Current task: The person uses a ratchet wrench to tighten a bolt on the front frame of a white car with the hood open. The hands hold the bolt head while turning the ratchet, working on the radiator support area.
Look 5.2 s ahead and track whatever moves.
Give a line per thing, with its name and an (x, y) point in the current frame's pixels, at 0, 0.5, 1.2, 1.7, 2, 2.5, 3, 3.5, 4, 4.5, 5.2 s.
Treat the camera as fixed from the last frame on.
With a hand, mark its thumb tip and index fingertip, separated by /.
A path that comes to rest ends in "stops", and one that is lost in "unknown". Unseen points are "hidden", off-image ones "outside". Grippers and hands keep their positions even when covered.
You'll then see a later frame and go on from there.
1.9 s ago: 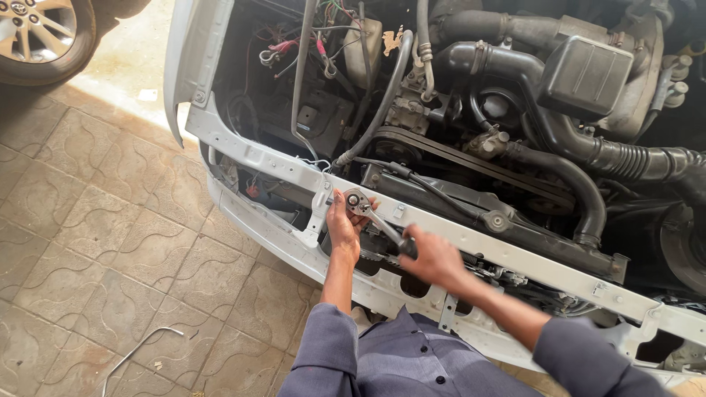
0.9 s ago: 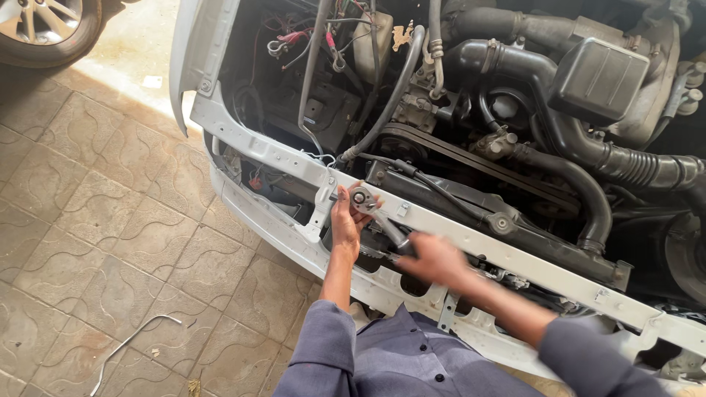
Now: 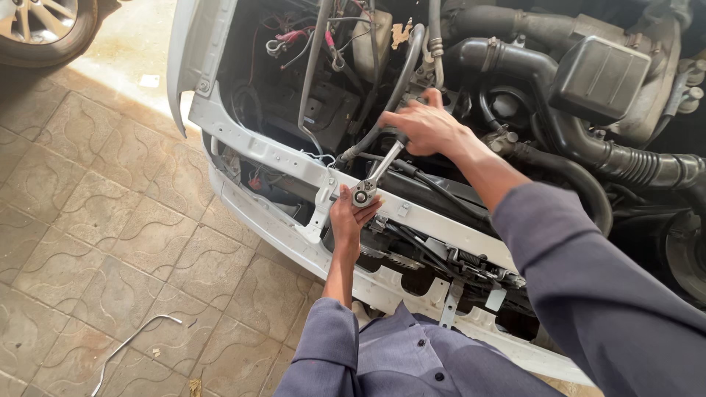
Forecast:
ratchet wrench with black grip: (389, 158) (405, 222) (400, 224) (387, 162) (405, 212) (371, 246) (404, 213) (398, 169) (409, 207) (402, 219) (402, 230)
left hand: (340, 186)/(366, 190) (337, 190)/(355, 185) (339, 186)/(362, 190) (341, 186)/(368, 192) (340, 190)/(359, 189) (340, 190)/(361, 194) (337, 187)/(360, 194) (338, 192)/(364, 192) (338, 193)/(357, 191) (345, 197)/(349, 200) (358, 190)/(367, 191)
right hand: (415, 146)/(382, 125) (416, 249)/(418, 220) (404, 248)/(415, 222) (405, 153)/(398, 141) (421, 229)/(435, 216) (360, 268)/(374, 270) (417, 233)/(411, 214) (413, 166)/(406, 153) (425, 216)/(425, 206) (411, 231)/(417, 218) (408, 243)/(411, 233)

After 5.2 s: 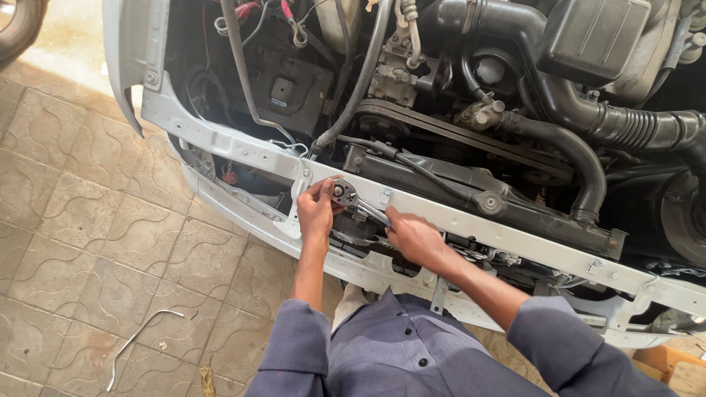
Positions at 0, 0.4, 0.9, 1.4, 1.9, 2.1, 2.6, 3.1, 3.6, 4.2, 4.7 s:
ratchet wrench with black grip: (382, 218) (333, 234) (358, 236) (387, 159) (371, 232) (347, 241) (396, 173) (388, 168) (353, 243) (374, 141) (374, 223)
left hand: (330, 180)/(341, 179) (345, 173)/(341, 176) (336, 176)/(342, 180) (333, 180)/(343, 179) (347, 173)/(342, 183) (351, 170)/(340, 181) (336, 169)/(348, 180) (321, 167)/(343, 174) (335, 164)/(341, 182) (316, 164)/(342, 173) (316, 164)/(344, 175)
right hand: (389, 231)/(392, 219) (317, 260)/(324, 249) (353, 266)/(361, 246) (398, 163)/(394, 141) (365, 262)/(371, 239) (331, 273)/(339, 246) (418, 184)/(405, 165) (409, 180)/(415, 156) (350, 274)/(364, 252) (389, 150)/(394, 110) (385, 261)/(398, 239)

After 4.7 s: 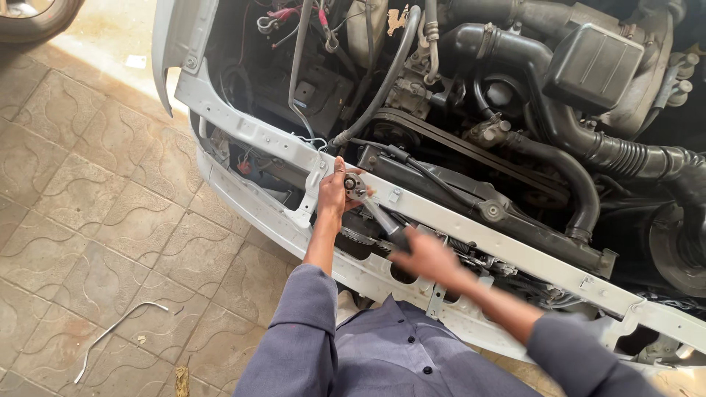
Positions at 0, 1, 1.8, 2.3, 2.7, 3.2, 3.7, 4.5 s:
ratchet wrench with black grip: (386, 221) (397, 149) (393, 210) (401, 146) (385, 222) (404, 200) (403, 160) (400, 213)
right hand: (392, 258)/(406, 240) (431, 146)/(429, 131) (406, 238)/(414, 218) (431, 141)/(420, 126) (392, 257)/(400, 244) (426, 228)/(425, 210) (436, 161)/(429, 147) (416, 238)/(417, 207)

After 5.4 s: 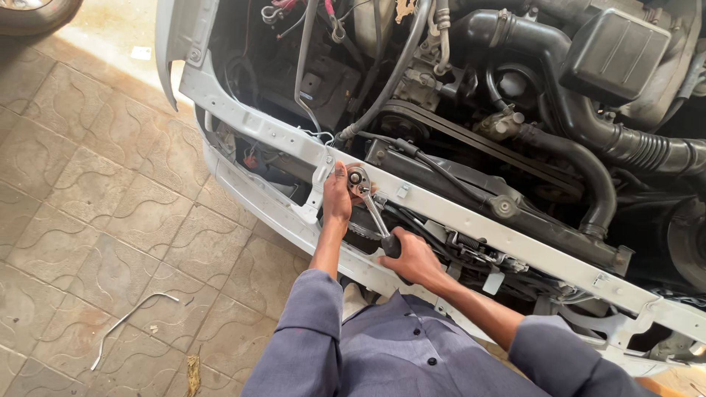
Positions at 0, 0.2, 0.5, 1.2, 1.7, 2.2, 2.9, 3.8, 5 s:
ratchet wrench with black grip: (381, 226) (386, 216) (411, 158) (378, 222) (384, 218) (401, 203) (405, 148) (410, 148) (415, 177)
right hand: (380, 261)/(393, 243) (392, 251)/(401, 231) (446, 164)/(443, 143) (380, 259)/(394, 249) (393, 250)/(400, 239) (412, 224)/(418, 216) (434, 152)/(438, 139) (438, 150)/(437, 139) (441, 184)/(447, 179)

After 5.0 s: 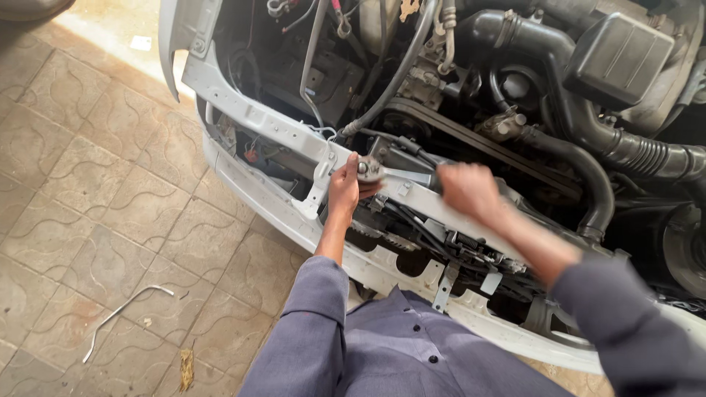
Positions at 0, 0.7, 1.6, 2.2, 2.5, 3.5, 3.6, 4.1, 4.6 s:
ratchet wrench with black grip: (417, 178) (409, 152) (402, 203) (413, 181) (408, 131) (420, 167) (420, 169) (418, 184) (420, 187)
left hand: (351, 155)/(372, 164) (344, 161)/(368, 159) (353, 151)/(371, 163) (352, 149)/(372, 161) (349, 149)/(372, 158) (356, 150)/(374, 163) (356, 149)/(376, 165) (363, 150)/(375, 159) (370, 148)/(376, 159)
right hand: (443, 185)/(449, 181) (442, 142)/(433, 141) (410, 220)/(420, 212) (430, 197)/(436, 189) (442, 128)/(433, 123) (435, 176)/(439, 165) (437, 179)/(437, 168) (438, 200)/(436, 185) (437, 204)/(440, 194)

